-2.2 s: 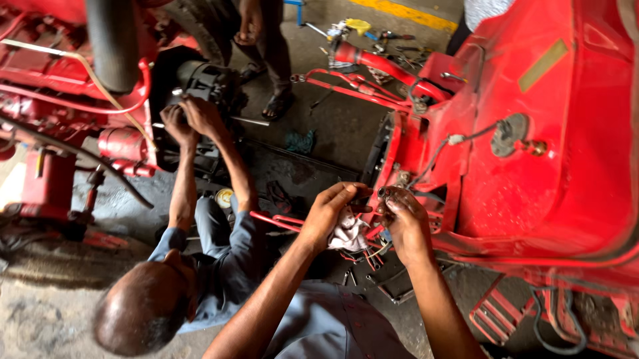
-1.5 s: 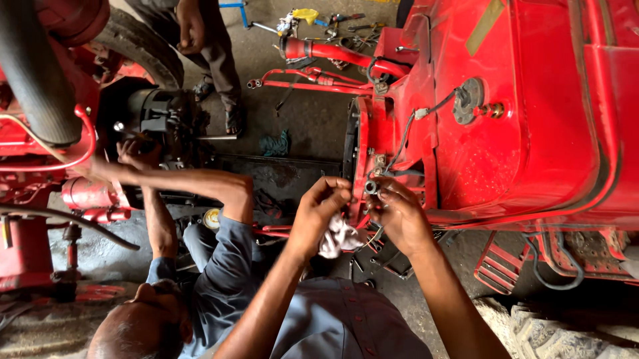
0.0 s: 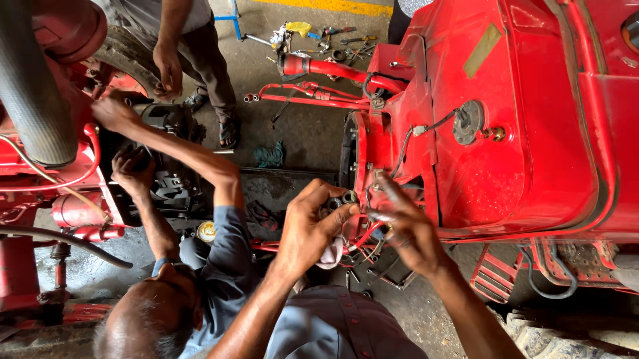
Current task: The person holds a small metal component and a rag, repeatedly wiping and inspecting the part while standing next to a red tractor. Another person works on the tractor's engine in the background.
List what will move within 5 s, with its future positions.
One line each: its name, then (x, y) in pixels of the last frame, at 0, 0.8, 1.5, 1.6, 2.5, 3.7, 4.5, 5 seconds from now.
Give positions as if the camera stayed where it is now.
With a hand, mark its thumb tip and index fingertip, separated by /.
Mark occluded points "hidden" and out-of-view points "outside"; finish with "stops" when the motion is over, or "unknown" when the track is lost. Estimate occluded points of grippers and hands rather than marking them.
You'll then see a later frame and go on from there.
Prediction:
small metal bushing: (349, 197) (363, 206) (366, 205) (368, 201) (390, 196) (370, 198) (359, 187) (365, 176)
pinkish white rag: (332, 251) (294, 224) (296, 227) (298, 225) (336, 251) (357, 258) (341, 240) (351, 229)
left hand: (357, 209)/(345, 193) (368, 219)/(361, 201) (370, 216)/(364, 200) (368, 213)/(361, 198) (342, 192)/(362, 194) (377, 211)/(372, 199) (360, 192)/(360, 193) (369, 180)/(363, 183)
right hand: (388, 234)/(367, 209) (396, 218)/(375, 202) (402, 218)/(379, 198) (391, 215)/(379, 198) (392, 209)/(390, 183) (448, 193)/(408, 149) (384, 207)/(390, 158) (379, 207)/(377, 156)

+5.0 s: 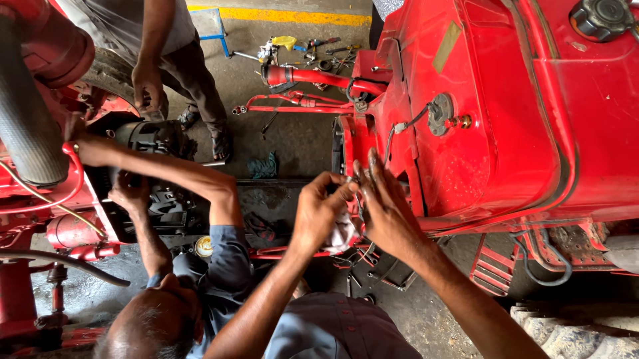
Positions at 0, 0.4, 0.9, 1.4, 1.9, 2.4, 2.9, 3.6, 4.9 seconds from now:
small metal bushing: (350, 182) (355, 188) (358, 192) (352, 187) (350, 190) (355, 192) (358, 195) (378, 233) (420, 293)
pinkish white rag: (340, 234) (343, 242) (342, 243) (346, 240) (339, 242) hidden hidden (346, 286) hidden
left hand: (354, 186)/(349, 189) (357, 196)/(350, 199) (354, 202)/(359, 193) (351, 199)/(356, 186) (351, 200)/(346, 186) (355, 203)/(349, 185) (357, 206)/(355, 185) (368, 235)/(374, 250) (432, 314)/(426, 291)
right hand: (367, 212)/(359, 162) (365, 203)/(354, 163) (389, 203)/(360, 169) (401, 204)/(359, 186) (374, 215)/(360, 189) (379, 215)/(367, 186) (389, 212)/(368, 196) (386, 248)/(385, 235) (432, 289)/(428, 282)

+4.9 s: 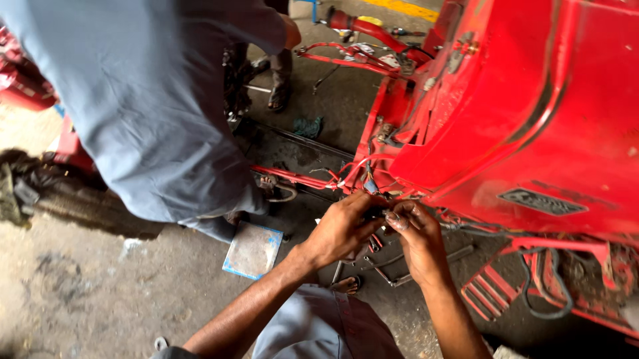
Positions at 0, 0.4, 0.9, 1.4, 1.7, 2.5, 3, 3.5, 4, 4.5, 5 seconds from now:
small metal bushing: (380, 211) (350, 218) (331, 224) (361, 219) (381, 216) (396, 206) (399, 200) (402, 197) (387, 199) stops
pinkish white rag: hidden (324, 255) (297, 268) (327, 260) (347, 256) (378, 255) (384, 251) (368, 244) (353, 237) (338, 230) (370, 241)
left hand: (381, 223)/(383, 203) (345, 228)/(346, 209) (323, 230)/(338, 223) (352, 224)/(365, 215) (373, 222)/(382, 210) (389, 212)/(397, 200) (393, 204)/(400, 196) (398, 210)/(394, 191) (387, 208)/(382, 196) (402, 224)/(401, 206) (387, 210)/(380, 194)
right hand: (393, 216)/(393, 213) (378, 224)/(369, 221) (357, 240)/(346, 222) (401, 249)/(400, 212) (427, 229)/(415, 201) (432, 205)/(415, 192) (436, 230)/(410, 207) (434, 236)/(405, 189) (435, 238)/(410, 191) (403, 243)/(407, 179) (449, 222)/(443, 176)

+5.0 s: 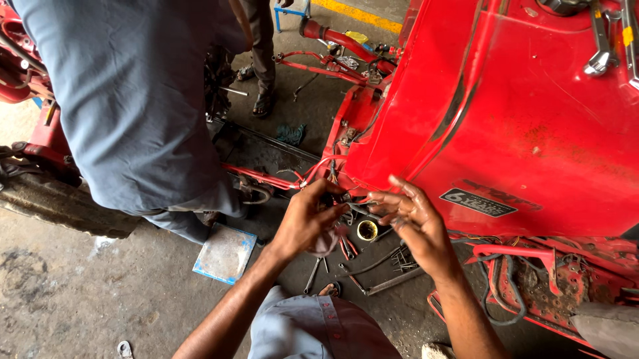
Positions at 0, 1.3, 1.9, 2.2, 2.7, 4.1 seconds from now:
small metal bushing: (339, 202) (349, 199) (342, 190) (346, 189) (338, 187) (353, 201)
left hand: (344, 210)/(338, 196) (340, 203)/(352, 197) (337, 193)/(344, 191) (341, 197)/(345, 188) (340, 196)/(336, 184) (352, 212)/(347, 199)
right hand: (399, 223)/(393, 179) (385, 236)/(369, 239) (384, 231)/(373, 236) (380, 231)/(370, 233) (391, 213)/(381, 176) (381, 201)/(378, 187)

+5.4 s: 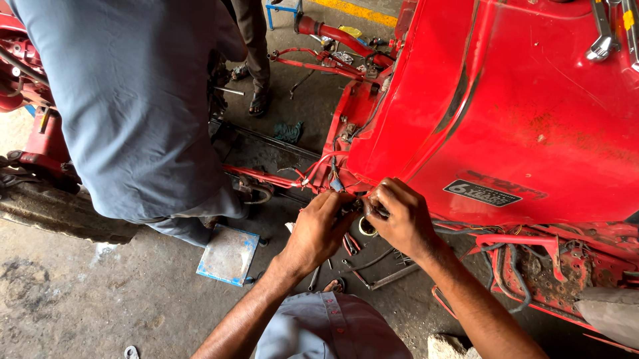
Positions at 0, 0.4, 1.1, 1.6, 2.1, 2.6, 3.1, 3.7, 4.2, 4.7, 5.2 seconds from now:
small metal bushing: (356, 204) (356, 205) (342, 205) (343, 199) hidden hidden hidden (325, 264) (316, 275) (327, 252) (336, 243)
pinkish white rag: (291, 227) (288, 227) (325, 249) (326, 246) hidden hidden hidden hidden (295, 312) (291, 307) (304, 292)
left hand: (357, 216)/(352, 200) (349, 216)/(345, 204) (340, 213)/(344, 204) (339, 208)/(341, 198) (344, 209)/(343, 199) (339, 220)/(346, 209) (325, 225)/(332, 214) (307, 256)/(317, 253) (308, 283)/(316, 270) (328, 266)/(330, 254) (340, 253)/(338, 252)
right hand: (366, 202)/(382, 204) (365, 213)/(371, 205) (367, 228)/(346, 204) (370, 227)/(356, 208) (372, 224)/(359, 206) (349, 221)/(344, 212) (340, 206)/(334, 194) (334, 273)/(332, 261) (322, 293)/(324, 279) (343, 266)/(340, 243) (346, 256)/(342, 236)

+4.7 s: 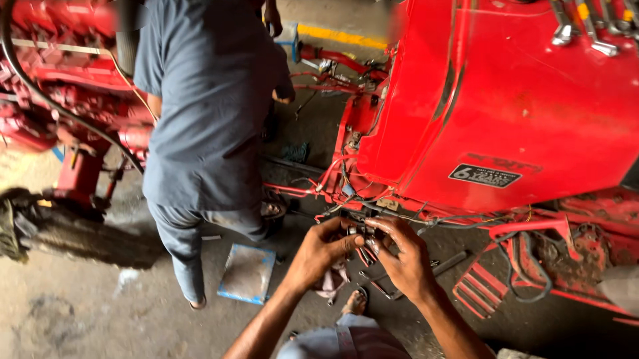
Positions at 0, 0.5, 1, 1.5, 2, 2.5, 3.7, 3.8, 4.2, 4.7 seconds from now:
small metal bushing: (357, 230) (365, 221) (372, 212) (374, 211) (367, 203) (359, 194) (350, 193) (353, 189) (346, 184) (357, 188)
pinkish white rag: (330, 280) (341, 267) (347, 261) (353, 260) (311, 235) (305, 228) (358, 244) (362, 242) (359, 236) (305, 222)
left hand: (362, 240)/(361, 232) (371, 228)/(368, 231) (372, 217)/(374, 222) (375, 220)/(372, 208) (374, 216)/(366, 198) (364, 205)/(354, 187) (358, 197)/(352, 188) (361, 197)/(358, 188) (347, 192)/(347, 187) (367, 198)/(358, 182)
right hand: (373, 243)/(369, 221) (375, 234)/(371, 214) (381, 226)/(378, 208) (385, 224)/(384, 209) (408, 199)/(381, 172) (428, 203)/(392, 169) (375, 221)/(358, 178) (371, 215)/(354, 174) (381, 209)/(354, 189) (388, 199)/(366, 158)

